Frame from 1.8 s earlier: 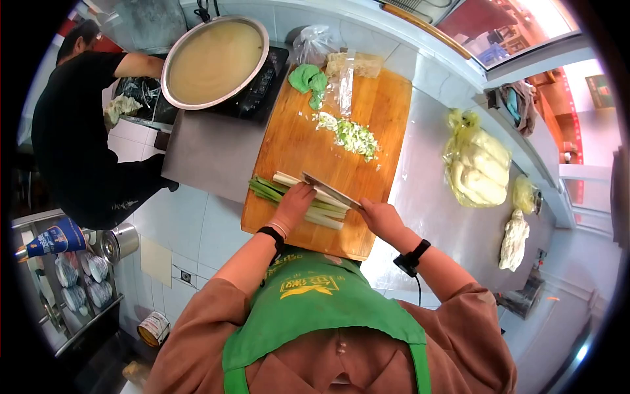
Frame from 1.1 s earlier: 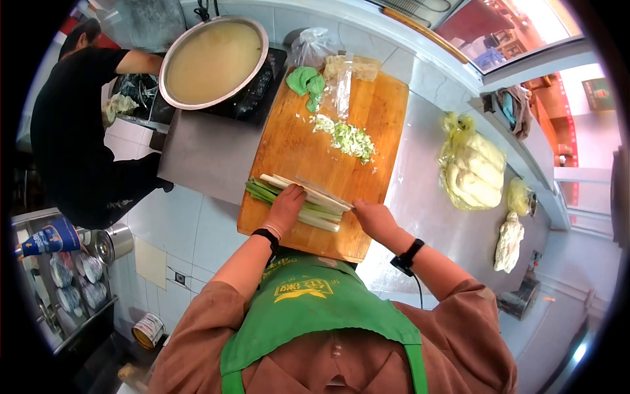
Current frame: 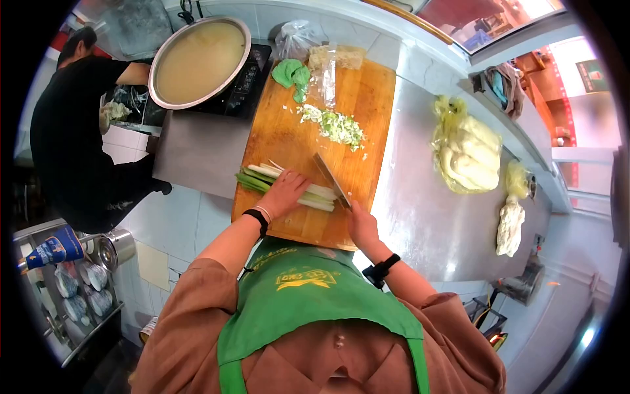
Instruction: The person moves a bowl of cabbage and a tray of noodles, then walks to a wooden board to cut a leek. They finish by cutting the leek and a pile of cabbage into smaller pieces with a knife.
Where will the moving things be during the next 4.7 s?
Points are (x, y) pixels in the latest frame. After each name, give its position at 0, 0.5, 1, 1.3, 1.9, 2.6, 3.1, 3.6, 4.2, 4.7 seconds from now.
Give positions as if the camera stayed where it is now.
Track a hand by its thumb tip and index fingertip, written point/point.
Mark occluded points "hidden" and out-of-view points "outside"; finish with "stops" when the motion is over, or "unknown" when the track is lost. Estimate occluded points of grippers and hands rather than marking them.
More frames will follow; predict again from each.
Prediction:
steel cleaver: (333, 181) (345, 173) (351, 173) (354, 171) (340, 171) (342, 169) (354, 167) (358, 169) (339, 165) (338, 160)
bunch of leek stalks: (287, 188) (291, 171) (301, 174) stops
left hand: (300, 200)/(310, 178) (312, 188)/(317, 158) (330, 183)/(338, 162) (334, 185)/(343, 166) (335, 182)/(344, 171) (334, 184)/(341, 176) (332, 168)/(334, 153) (332, 173)/(333, 168) (333, 184)/(338, 177) (332, 183)/(338, 177)
right hand: (350, 209)/(353, 204) (355, 202)/(359, 200) (363, 200)/(366, 194) (368, 196)/(370, 191) (367, 198)/(365, 186) (364, 198)/(365, 192) (369, 193)/(372, 188) (371, 198)/(375, 194) (359, 194)/(360, 188) (359, 187)/(360, 183)

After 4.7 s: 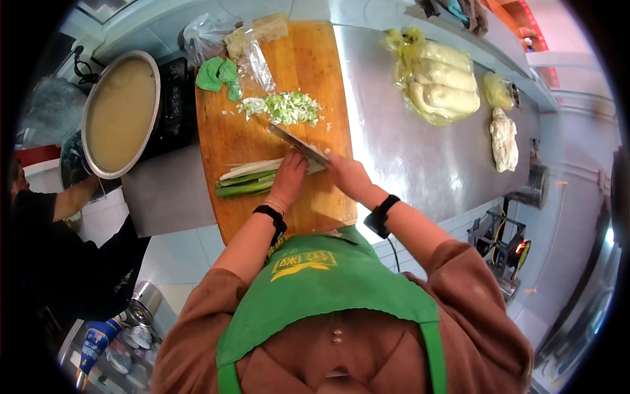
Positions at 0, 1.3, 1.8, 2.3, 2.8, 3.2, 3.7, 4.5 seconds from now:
steel cleaver: (300, 146) (300, 151) (305, 159) (309, 139) (311, 144) (311, 145) (310, 142) (295, 140)
right hand: (333, 166)/(332, 160) (333, 171)/(332, 166) (333, 181)/(335, 175) (345, 160)/(343, 154) (338, 163)/(340, 157) (340, 164)/(339, 157) (340, 164)/(343, 162) (327, 165)/(328, 160)

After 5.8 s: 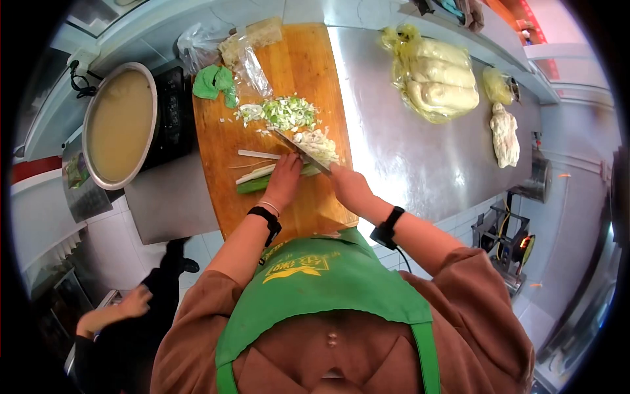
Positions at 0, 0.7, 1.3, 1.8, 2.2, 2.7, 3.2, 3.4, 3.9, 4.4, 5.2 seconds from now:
steel cleaver: (302, 154) (299, 143) (299, 157) (305, 156) (300, 152) (293, 150) (284, 147) (289, 146) (294, 154) (309, 146) (298, 153)
bunch of leek stalks: (275, 176) (276, 176) (274, 179) (278, 175) (277, 176) (277, 177) (275, 174) (278, 172) (275, 174) (286, 165) (282, 177)
left hand: (302, 173)/(302, 161) (293, 177)/(293, 162) (292, 178)/(295, 166) (299, 175)/(300, 163) (299, 175)/(300, 164) (299, 176)/(299, 164) (295, 178)/(296, 168) (293, 179)/(296, 168) (289, 183)/(289, 170) (292, 164)/(287, 144) (300, 180)/(302, 170)
right hand: (329, 171)/(333, 168) (328, 166)/(329, 160) (325, 175)/(328, 171) (335, 176)/(336, 170) (327, 172)/(330, 168) (320, 172)/(324, 166) (315, 165)/(317, 171) (321, 172)/(324, 167) (321, 179)/(324, 173) (334, 169)/(339, 165) (328, 180)/(331, 172)

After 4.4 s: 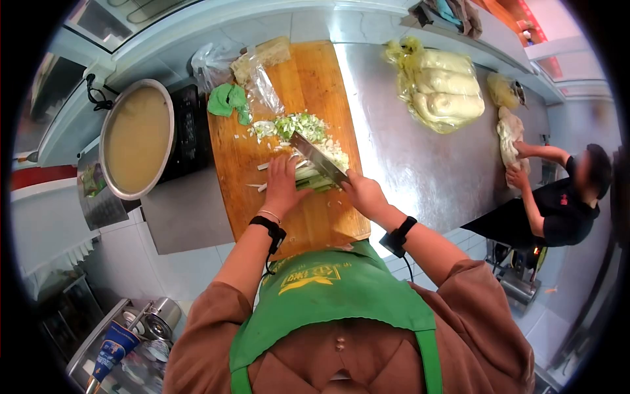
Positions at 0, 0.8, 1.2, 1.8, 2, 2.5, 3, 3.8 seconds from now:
steel cleaver: (320, 161) (310, 167) (307, 164) (302, 173) (292, 160) (295, 158) (305, 176) (286, 169)
bunch of leek stalks: (298, 178) (294, 191) (293, 191) (292, 189) (289, 190) (295, 187) (297, 195) (294, 195)
left hand: (304, 178)/(299, 159) (312, 193)/(314, 183) (312, 193)/(314, 185) (308, 197)/(308, 188) (307, 197)/(307, 188) (306, 196)/(303, 181) (302, 203)/(301, 188) (300, 202)/(303, 192)
right hand: (344, 181)/(349, 178) (339, 193)/(342, 185) (334, 187)/(337, 181) (336, 196)/(336, 191) (323, 182)/(322, 177) (321, 180)/(325, 174) (335, 199)/(337, 195) (320, 190)/(319, 185)

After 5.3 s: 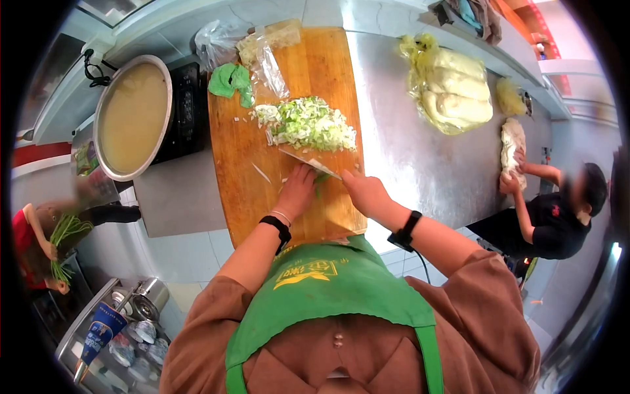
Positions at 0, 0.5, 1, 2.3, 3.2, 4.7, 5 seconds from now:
steel cleaver: (311, 164) (303, 157) (292, 145) (314, 148) (302, 159) (295, 162) (288, 157)
left hand: (315, 183)/(315, 173) (309, 182)/(312, 173) (312, 178)/(313, 172) (308, 172)/(311, 165) (307, 180)/(309, 171) (301, 185)/(303, 179) (299, 188)/(303, 181)
right hand: (347, 182)/(347, 175) (336, 175)/(337, 170) (321, 165)/(321, 157) (335, 169)/(337, 162) (334, 181)/(337, 176) (324, 179)/(329, 175) (319, 179)/(324, 174)

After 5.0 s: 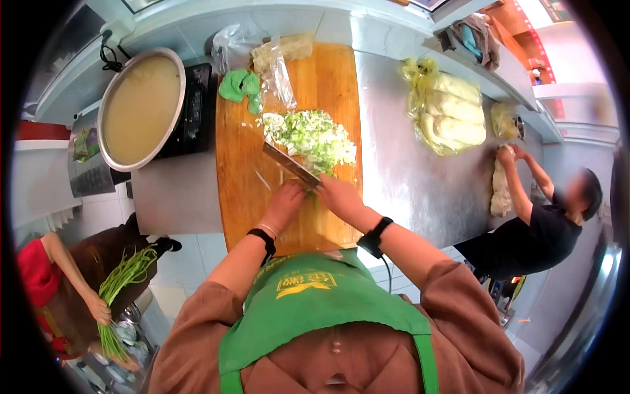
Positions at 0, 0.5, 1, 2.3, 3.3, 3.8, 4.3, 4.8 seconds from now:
steel cleaver: (292, 165) (295, 176) (293, 182) (277, 175) (288, 180) (298, 220) (321, 161) (301, 170)
bunch of leek stalks: (308, 189) (300, 192) (299, 194) (295, 200) (300, 198) (303, 191) (307, 169) (321, 166)
left hand: (299, 198)/(304, 191) (296, 198)/(299, 191) (293, 201)/(297, 194) (287, 207)/(291, 201) (291, 197)/(296, 190) (247, 185)/(247, 179) (279, 172)/(281, 166) (284, 186)/(286, 178)
right hand: (320, 189)/(325, 185) (322, 195)/(327, 192) (318, 201)/(322, 197) (305, 197)/(311, 194) (318, 201)/(319, 196) (330, 222)/(333, 216) (342, 186)/(346, 181) (325, 195)/(329, 187)

